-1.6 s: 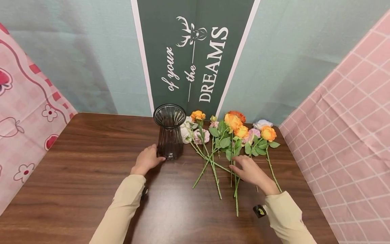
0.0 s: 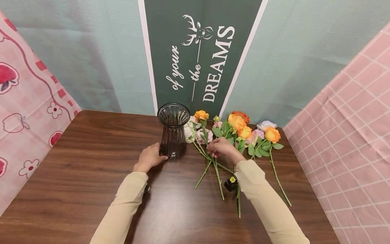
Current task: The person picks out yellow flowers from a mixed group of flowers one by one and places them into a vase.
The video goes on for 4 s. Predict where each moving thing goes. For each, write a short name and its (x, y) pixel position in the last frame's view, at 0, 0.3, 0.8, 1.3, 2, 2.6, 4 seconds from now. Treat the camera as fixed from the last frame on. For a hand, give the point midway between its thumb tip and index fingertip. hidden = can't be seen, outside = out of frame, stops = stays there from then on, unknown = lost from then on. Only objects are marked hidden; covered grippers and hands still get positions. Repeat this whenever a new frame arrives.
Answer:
orange carnation: (205, 133) (205, 133) (207, 133) (217, 127) (237, 122) (248, 122) (253, 82)
right hand: (211, 149) (209, 149) (211, 150) (218, 145) (229, 136) (233, 131) (233, 88)

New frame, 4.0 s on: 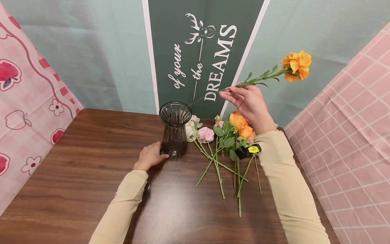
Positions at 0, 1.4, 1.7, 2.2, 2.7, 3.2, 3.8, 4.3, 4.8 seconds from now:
orange carnation: (256, 80) (217, 91) (214, 91) (196, 102) stops
right hand: (235, 87) (197, 112) (197, 114) (203, 115) (214, 120) (222, 139) (222, 151) stops

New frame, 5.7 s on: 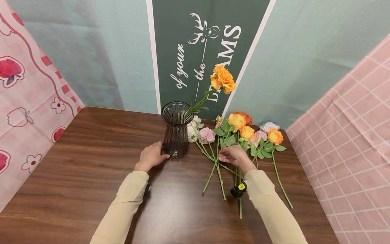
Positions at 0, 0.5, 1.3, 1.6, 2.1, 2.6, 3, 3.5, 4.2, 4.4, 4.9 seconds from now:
large yellow-orange rose: (227, 140) (231, 138) (242, 136) (243, 135) (246, 130) (252, 121) (254, 111) (253, 104) (249, 95) (246, 92) (239, 90)
right hand: (224, 152) (228, 150) (235, 146) (237, 143) (242, 136) (246, 126) (247, 116) (245, 107) (233, 103) (228, 102) (218, 103)

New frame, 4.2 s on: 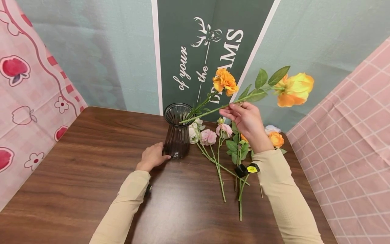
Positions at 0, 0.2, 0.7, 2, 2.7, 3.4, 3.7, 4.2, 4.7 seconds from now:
large yellow-orange rose: (251, 97) (248, 94) (241, 92) (222, 93) (221, 92) (216, 95) stops
right hand: (235, 104) (230, 103) (220, 105) (204, 112) (206, 110) (203, 115) (208, 116) (225, 121) (238, 137)

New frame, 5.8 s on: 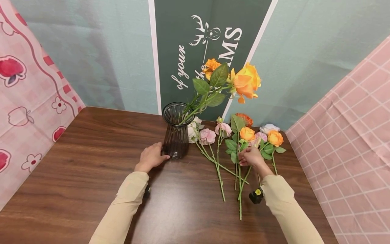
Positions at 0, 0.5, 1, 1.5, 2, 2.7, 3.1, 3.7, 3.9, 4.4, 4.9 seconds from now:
dark orange sunflower: (239, 136) (239, 136) (239, 136) (239, 136) (240, 136) (241, 136) (243, 136) (250, 136) (251, 136) (253, 135) (258, 133)
right hand: (244, 157) (242, 156) (242, 156) (244, 155) (244, 155) (242, 154) (242, 153) (244, 152) (244, 151) (247, 148) (248, 143)

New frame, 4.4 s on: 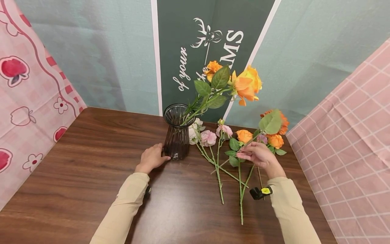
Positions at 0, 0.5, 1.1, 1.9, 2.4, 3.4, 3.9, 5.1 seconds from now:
dark orange sunflower: (255, 137) (260, 135) (263, 132) (263, 124) (261, 114) (256, 103) (251, 102) (238, 93)
right hand: (248, 150) (249, 145) (249, 141) (248, 131) (247, 120) (233, 111) (228, 110) (211, 110)

